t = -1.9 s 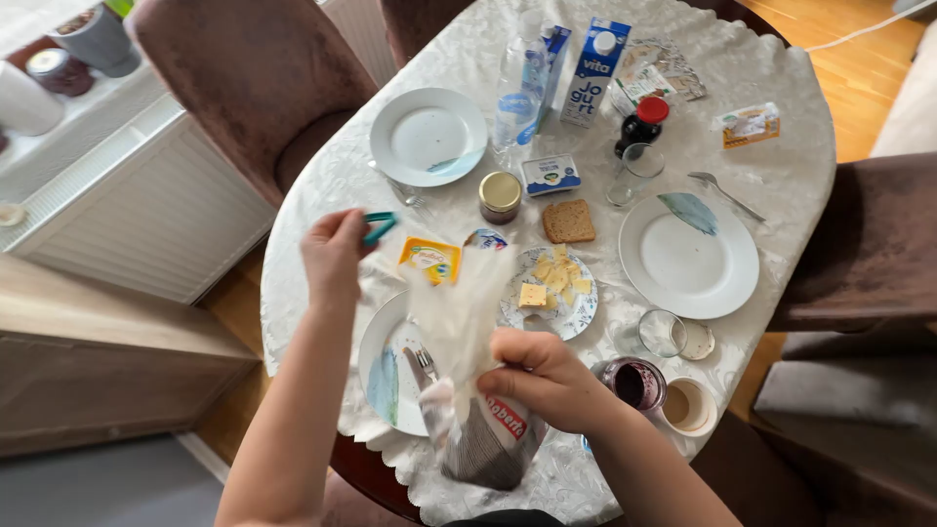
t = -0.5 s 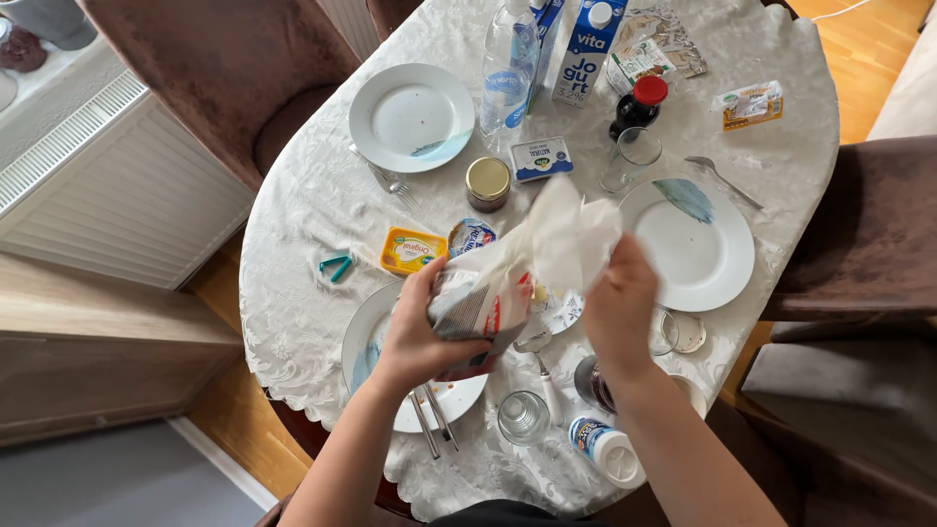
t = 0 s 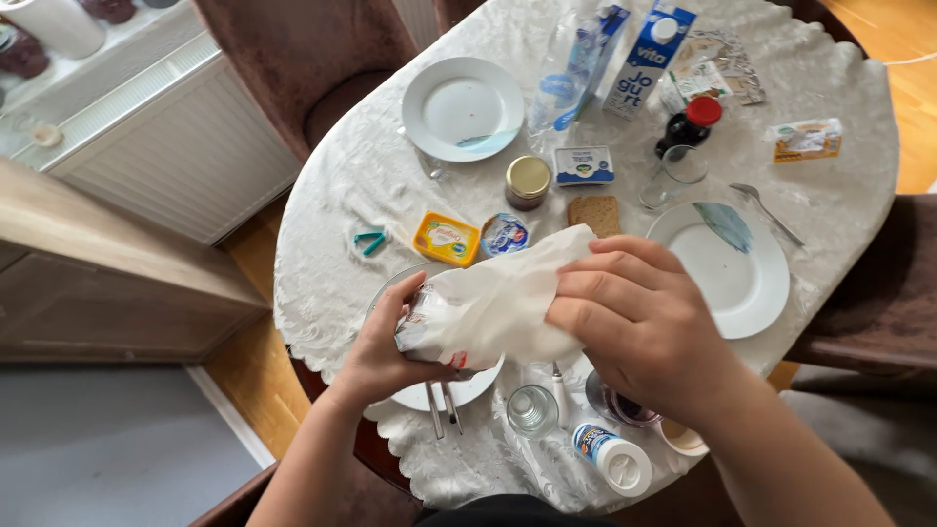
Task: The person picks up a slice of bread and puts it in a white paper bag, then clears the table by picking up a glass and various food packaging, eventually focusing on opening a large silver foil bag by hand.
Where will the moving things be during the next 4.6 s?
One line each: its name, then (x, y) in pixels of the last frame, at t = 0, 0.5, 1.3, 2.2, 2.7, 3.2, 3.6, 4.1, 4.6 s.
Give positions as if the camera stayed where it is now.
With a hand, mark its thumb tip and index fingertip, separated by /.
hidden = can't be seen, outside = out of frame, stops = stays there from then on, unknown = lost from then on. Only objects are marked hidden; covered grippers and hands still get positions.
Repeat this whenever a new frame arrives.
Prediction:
white and red bread bag: (476, 312) (395, 404) (450, 389) (447, 345) (412, 380) (428, 374) (446, 369) (424, 354) (435, 435)
slice of brown bread: (593, 215) (593, 215) (593, 215) (593, 215) (595, 229) (597, 232) (668, 263) (553, 455) outside
left hand: (457, 374)/(422, 277) (328, 404)/(398, 392) (360, 395)/(387, 360) (343, 358)/(387, 336) (332, 382)/(345, 360) (344, 378)/(356, 356) (350, 365)/(370, 341) (355, 412)/(391, 374) (382, 446)/(445, 422)
right hand: (574, 315)/(549, 317) (380, 346)/(424, 324) (520, 418)/(495, 398) (605, 306)/(548, 255) (607, 232)/(621, 224) (604, 229)/(617, 221) (692, 275)/(685, 226) (566, 459)/(571, 454) outside

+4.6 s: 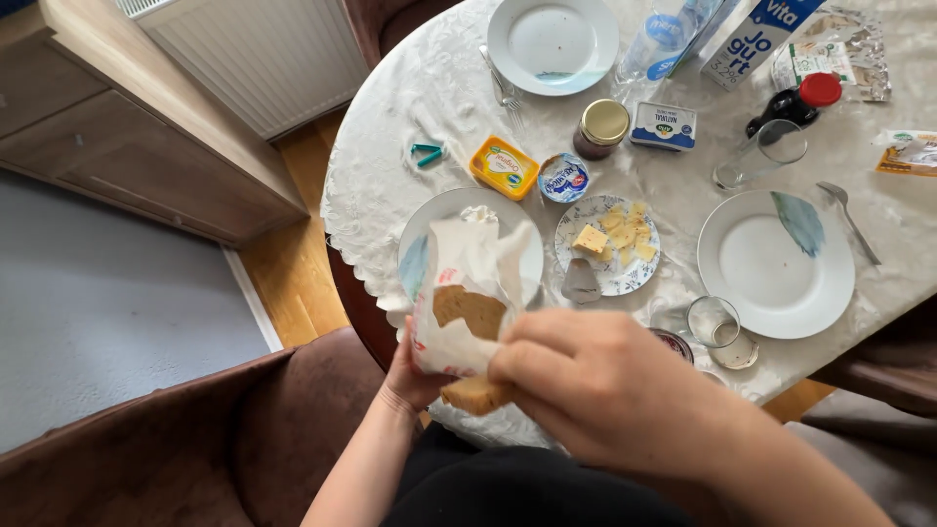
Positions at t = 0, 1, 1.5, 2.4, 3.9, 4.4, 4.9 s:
white and red bread bag: (466, 300) (493, 439) (512, 430) (523, 456) (532, 424) (531, 427) (513, 435)
slice of brown bread: (477, 394) outside outside (514, 488) (514, 441) hidden hidden
left hand: (404, 319)/(464, 319) (449, 407)/(452, 404) (491, 417)/(479, 377) (498, 469)/(492, 432) (498, 485)/(504, 463) (502, 486)/(507, 470) (484, 468)/(486, 438)
right hand: (500, 383)/(498, 377) (513, 521)/(512, 515) (587, 509)/(594, 497) (539, 499)/(541, 507) (509, 405)/(513, 405) (522, 452)/(512, 435) (514, 479)/(495, 465)

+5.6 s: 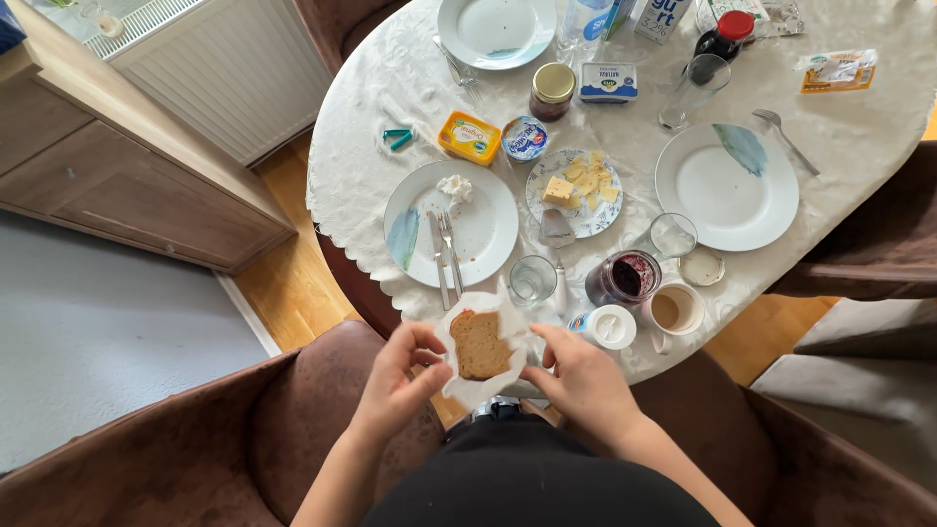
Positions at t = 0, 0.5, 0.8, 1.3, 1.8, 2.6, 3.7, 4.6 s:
white and red bread bag: (480, 348) (483, 339) (485, 325) (486, 300) (483, 288) (479, 296) (474, 310) (421, 280)
slice of brown bread: (480, 346) (487, 330) (487, 328) hidden hidden hidden hidden hidden
left hand: (447, 367)/(440, 349) (445, 377)/(463, 334) (470, 348)/(481, 334) (478, 318)/(481, 312) (481, 314)/(475, 314) (481, 305)/(482, 310) (455, 293)/(457, 291) (463, 305)/(441, 255)
right hand: (521, 371)/(529, 328) (507, 370)/(509, 335) (501, 359)/(500, 323) (485, 326)/(491, 328) (488, 320)/(497, 320) (485, 300)/(479, 294) (493, 296)/(490, 301) (435, 295)/(447, 303)

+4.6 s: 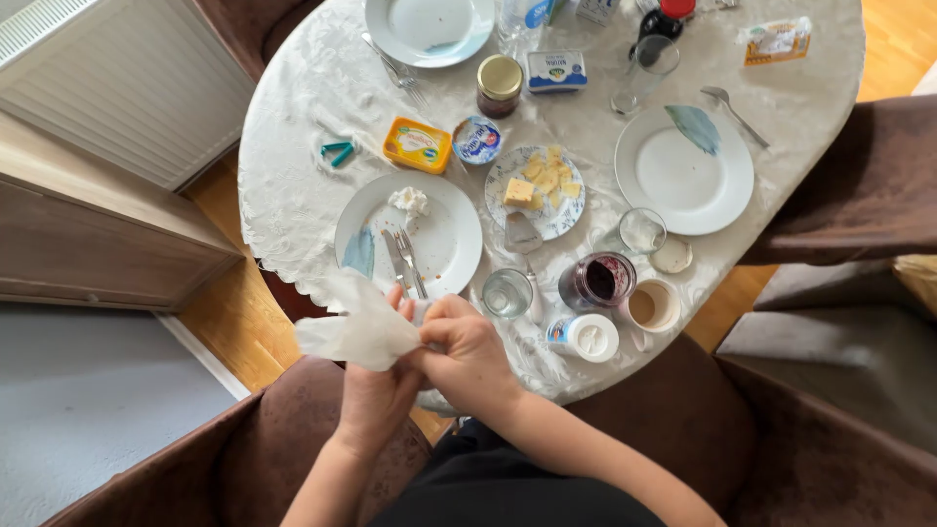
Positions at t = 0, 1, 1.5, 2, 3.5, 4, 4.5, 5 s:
white and red bread bag: (378, 334) (319, 332) (316, 375) (332, 363) (410, 291) (409, 286) (424, 290) (432, 289)
clear drinking glass: (507, 293) (490, 298) (335, 190) (286, 193) (290, 184) stops
clear drinking glass: (634, 231) (634, 231) (634, 231) (634, 231) (613, 154) (585, 115) stops
left hand: (429, 352)/(398, 298) (341, 324)/(342, 303) (315, 353)/(306, 329) (319, 374)/(332, 358) (393, 282)/(400, 273) (393, 286)/(396, 278) (412, 278)/(417, 263) (422, 275)/(427, 267)
right hand: (396, 350)/(410, 357) (500, 321)/(480, 277) (341, 214)/(317, 159) (294, 209)/(275, 179) (623, 177)/(601, 133) (592, 136)/(583, 89) (627, 315)/(569, 258) (596, 301)/(575, 257)

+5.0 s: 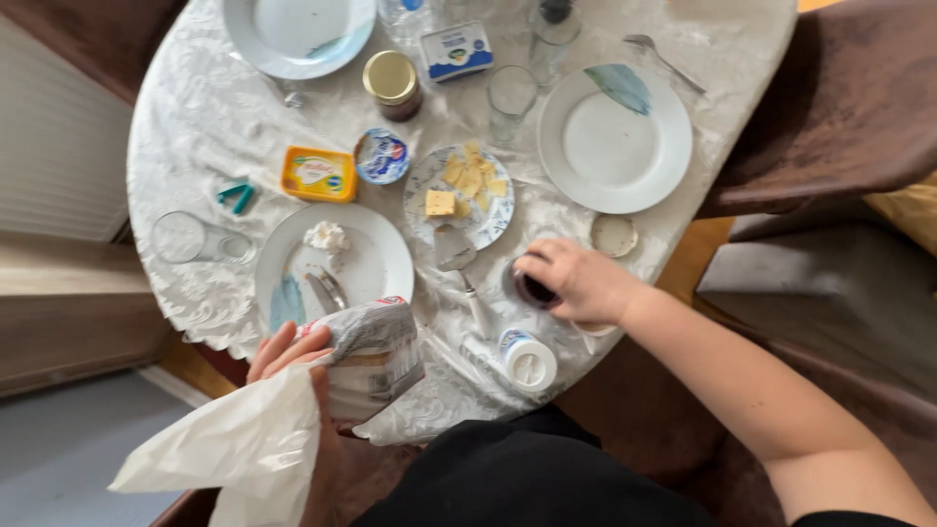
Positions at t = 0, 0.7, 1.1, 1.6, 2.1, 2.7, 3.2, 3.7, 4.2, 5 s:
white and red bread bag: (337, 381) (309, 411) (371, 384) (369, 328) (416, 297) (433, 304) (425, 294) (396, 274) (384, 298) (395, 349)
teal bag clip: (236, 196) (236, 196) (236, 196) (236, 196) (236, 196) (222, 202) (216, 197) (306, 229) (356, 321) (387, 375)
open jar of dark jam: (536, 281) (548, 215) stops
left hand: (318, 374)/(330, 352) (310, 391)/(323, 372) (379, 396)/(390, 365) (388, 337)/(390, 317) (275, 231)/(281, 218) (260, 194)/(251, 184) (249, 190)/(247, 182) (306, 232)/(299, 226) (355, 292)/(350, 284) (405, 363)/(380, 335)
right hand: (548, 308)/(518, 268) (563, 244)/(542, 177) (388, 432)/(366, 300) (374, 333)/(384, 343) (440, 262)/(425, 302) (457, 281)/(448, 311) (450, 269)/(440, 293) (412, 249)/(405, 283) (388, 288)/(381, 296) (395, 333)/(417, 343)

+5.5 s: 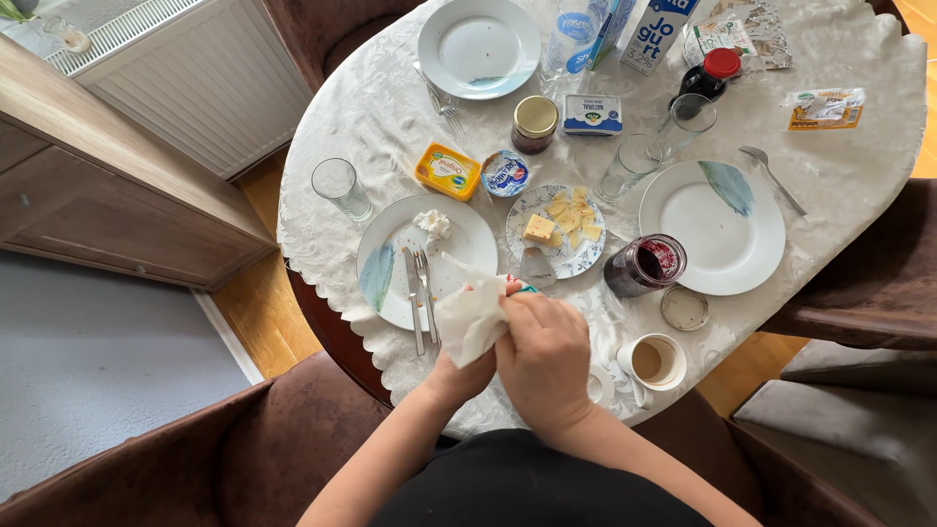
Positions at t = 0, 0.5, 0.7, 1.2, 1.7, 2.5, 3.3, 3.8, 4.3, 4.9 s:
white and red bread bag: (476, 315) (464, 316) (467, 315) (461, 317) (470, 313) (438, 317) (300, 256) (315, 249) (316, 252) (333, 254)
teal bag clip: (527, 290) (514, 295) (512, 291) (499, 283) (484, 274) (460, 233) (294, 208) (312, 204) (313, 206) (335, 206)
left hand: (511, 314)/(523, 292) (478, 280)/(508, 291) (474, 297)/(488, 275) (483, 299)/(494, 287) (493, 279)/(479, 274) (444, 347)/(433, 298) (306, 261)/(307, 253) (301, 249)/(288, 263) (294, 266)/(262, 266) (568, 439)/(562, 339)
right hand: (506, 313)/(500, 300) (497, 332)/(481, 301) (499, 329)/(485, 297) (483, 337)/(493, 301) (479, 400)/(534, 285) (483, 345)/(506, 304) (619, 433)/(623, 419) (630, 433)/(632, 423) (601, 416)/(602, 407) (653, 399)/(663, 383)

